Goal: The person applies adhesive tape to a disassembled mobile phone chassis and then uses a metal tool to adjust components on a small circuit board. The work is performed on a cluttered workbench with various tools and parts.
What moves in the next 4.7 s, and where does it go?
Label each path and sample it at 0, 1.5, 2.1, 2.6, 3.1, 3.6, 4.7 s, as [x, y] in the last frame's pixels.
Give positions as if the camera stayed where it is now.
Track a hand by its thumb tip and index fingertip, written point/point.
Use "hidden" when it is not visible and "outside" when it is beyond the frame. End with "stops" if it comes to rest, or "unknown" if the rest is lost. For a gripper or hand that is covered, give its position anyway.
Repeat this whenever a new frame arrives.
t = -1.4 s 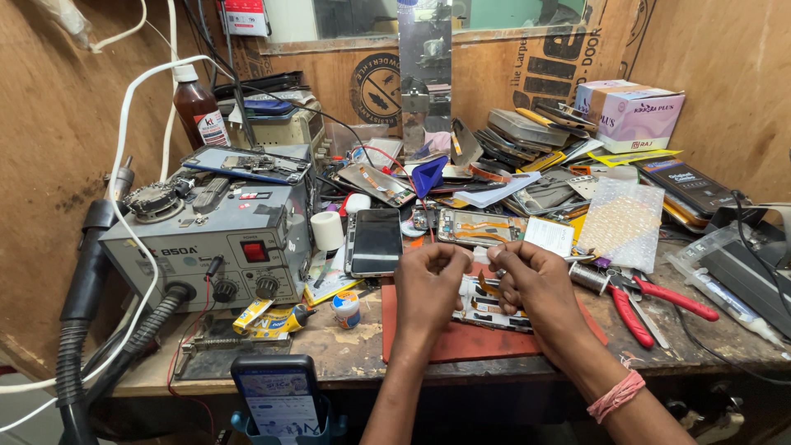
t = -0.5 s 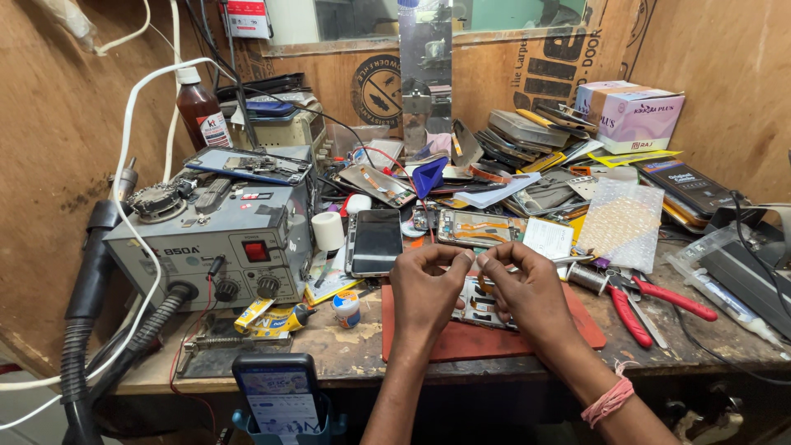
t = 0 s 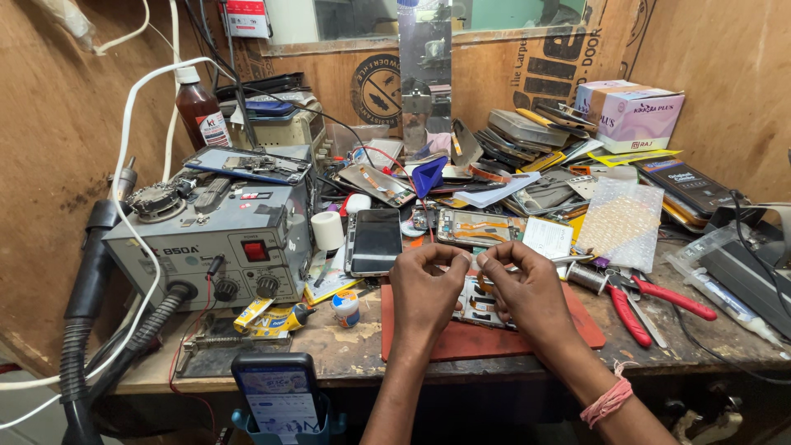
small strip of clear adhesive tape: [476, 260] [470, 256] [467, 268] [457, 292] stops
left hand: [463, 253]/[465, 253] [447, 242]/[452, 254] [449, 267]/[439, 276] [446, 285]/[437, 290] [446, 292]/[438, 297] [446, 292]/[436, 294] [444, 294]/[439, 291]
right hand: [480, 258]/[483, 266] [487, 255]/[483, 267] [493, 263]/[476, 260] [478, 287]/[467, 284] [470, 290]/[463, 283] [463, 302]/[465, 290] [465, 298]/[461, 289]

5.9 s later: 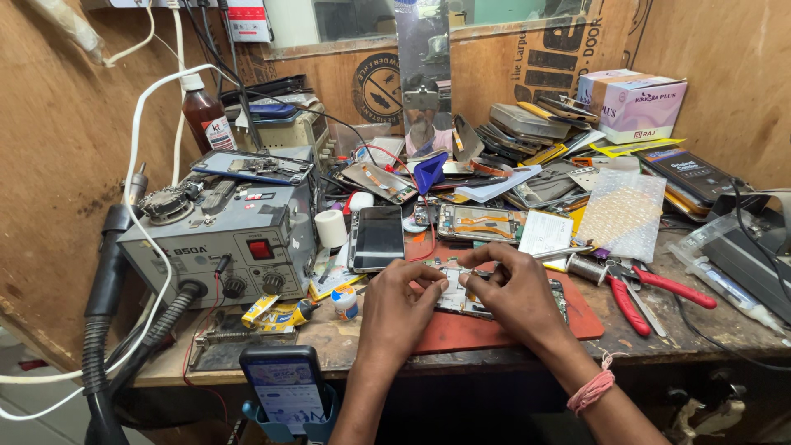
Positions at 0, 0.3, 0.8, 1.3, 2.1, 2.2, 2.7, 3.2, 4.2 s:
left hand: [444, 283]/[438, 278] [447, 283]/[443, 278] [436, 265]/[428, 262] [448, 273]/[442, 275] [439, 251]/[438, 254] [440, 253]/[434, 254] [452, 285]/[453, 280] [465, 275]/[456, 273] [441, 268]/[437, 271]
right hand: [463, 278]/[467, 266] [461, 287]/[461, 277] [482, 271]/[478, 258] [489, 271]/[487, 254] [463, 317]/[473, 266] stops

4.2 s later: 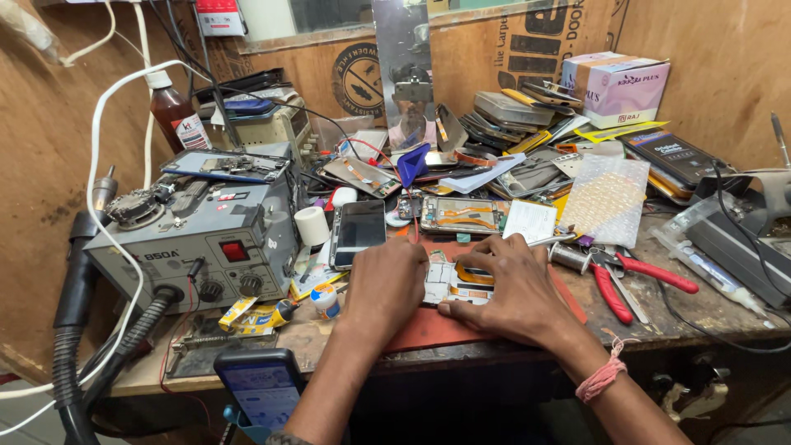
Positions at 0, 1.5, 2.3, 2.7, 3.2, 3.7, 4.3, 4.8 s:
left hand: [422, 263]/[418, 266] [414, 275]/[405, 268] [417, 288]/[412, 287] [419, 278]/[412, 277] [418, 292]/[414, 293] [427, 288]/[420, 288] [429, 294]/[424, 293] [424, 295]/[422, 293]

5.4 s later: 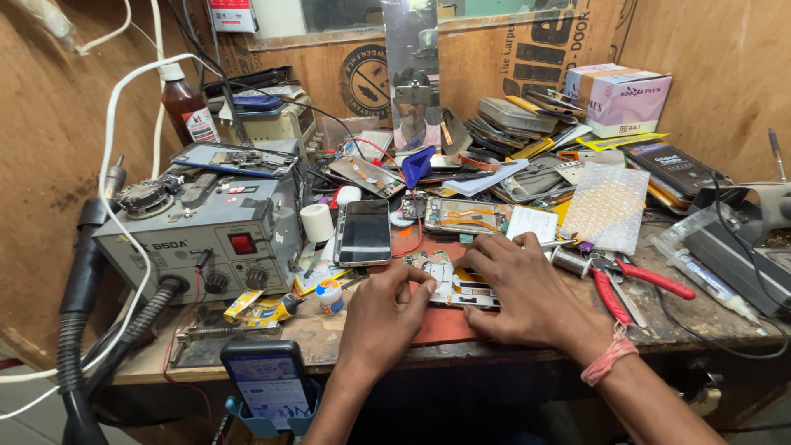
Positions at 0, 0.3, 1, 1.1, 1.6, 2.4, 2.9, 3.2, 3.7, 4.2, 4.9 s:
left hand: [432, 286]/[427, 285] [444, 300]/[440, 296] [433, 285]/[432, 285] [430, 284]/[429, 285] [404, 270]/[414, 275] [437, 285]/[439, 283] [445, 296]/[441, 291] [440, 294]/[435, 287] [443, 305]/[440, 300] [437, 297]/[432, 295] [427, 282]/[428, 269]
right hand: [471, 315]/[464, 265] [475, 314]/[466, 258] [476, 313]/[467, 257] [476, 313]/[465, 256] [476, 312]/[466, 259] [453, 284]/[459, 278] [459, 297]/[452, 285] [460, 294]/[448, 281] [459, 302]/[453, 293] [455, 303]/[447, 287] [478, 272]/[453, 271]

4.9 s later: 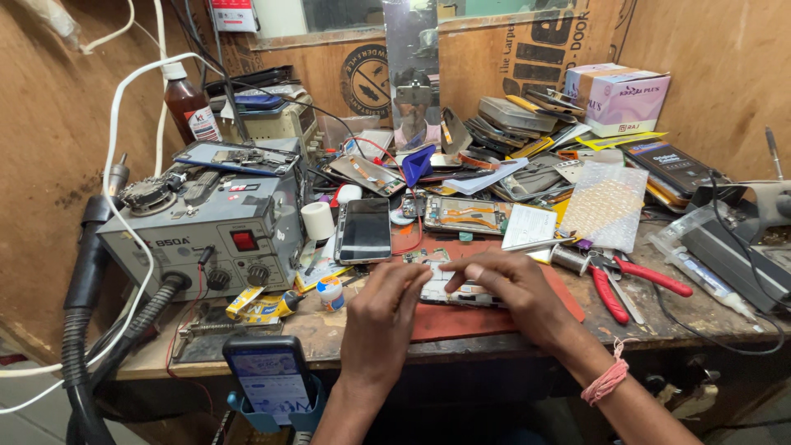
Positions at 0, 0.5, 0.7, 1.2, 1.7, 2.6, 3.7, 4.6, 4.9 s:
phone chassis with orange flex cables: [475, 288] [475, 288] [475, 288] [471, 283] [471, 280] [472, 271] [417, 255] stops
metal tweezers: [627, 300] [627, 300] [627, 300] [627, 300] [627, 300] [627, 300] [627, 300] [627, 300] [638, 314]
left hand: [422, 282]/[422, 268] [370, 272]/[367, 272] [361, 270]/[362, 265] [419, 280]/[418, 274] [413, 271]/[412, 262] [419, 260]/[414, 244] [367, 238]/[377, 245] [358, 237]/[369, 243] [368, 236]/[378, 242]
right hand: [473, 271]/[448, 271] [516, 241]/[486, 245] [515, 240]/[487, 243] [461, 296]/[458, 249] [464, 315]/[457, 249] [456, 297]/[456, 232] [598, 229]/[603, 223] [626, 274]/[660, 284] [625, 296]/[646, 290]

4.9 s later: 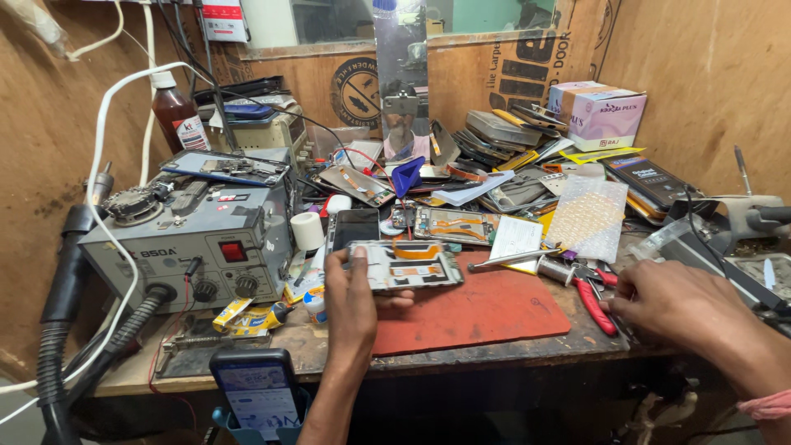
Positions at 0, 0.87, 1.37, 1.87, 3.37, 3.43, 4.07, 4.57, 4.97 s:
phone chassis with orange flex cables: [405, 265] [423, 248] [449, 271] stops
metal tweezers: [622, 325] [599, 282] [529, 278] [448, 273] [473, 255] [471, 256] [460, 266] stops
left hand: [360, 247]/[370, 253] [367, 250]/[371, 241] [399, 261]/[403, 243] [403, 268]/[406, 239] stops
right hand: [609, 307]/[629, 301] [623, 291]/[652, 296] [505, 267]/[503, 262] [467, 283]/[460, 271] [485, 250]/[477, 247] [484, 250]/[477, 247] [474, 259]/[468, 254] [464, 262]/[457, 258] [468, 257]/[459, 255]

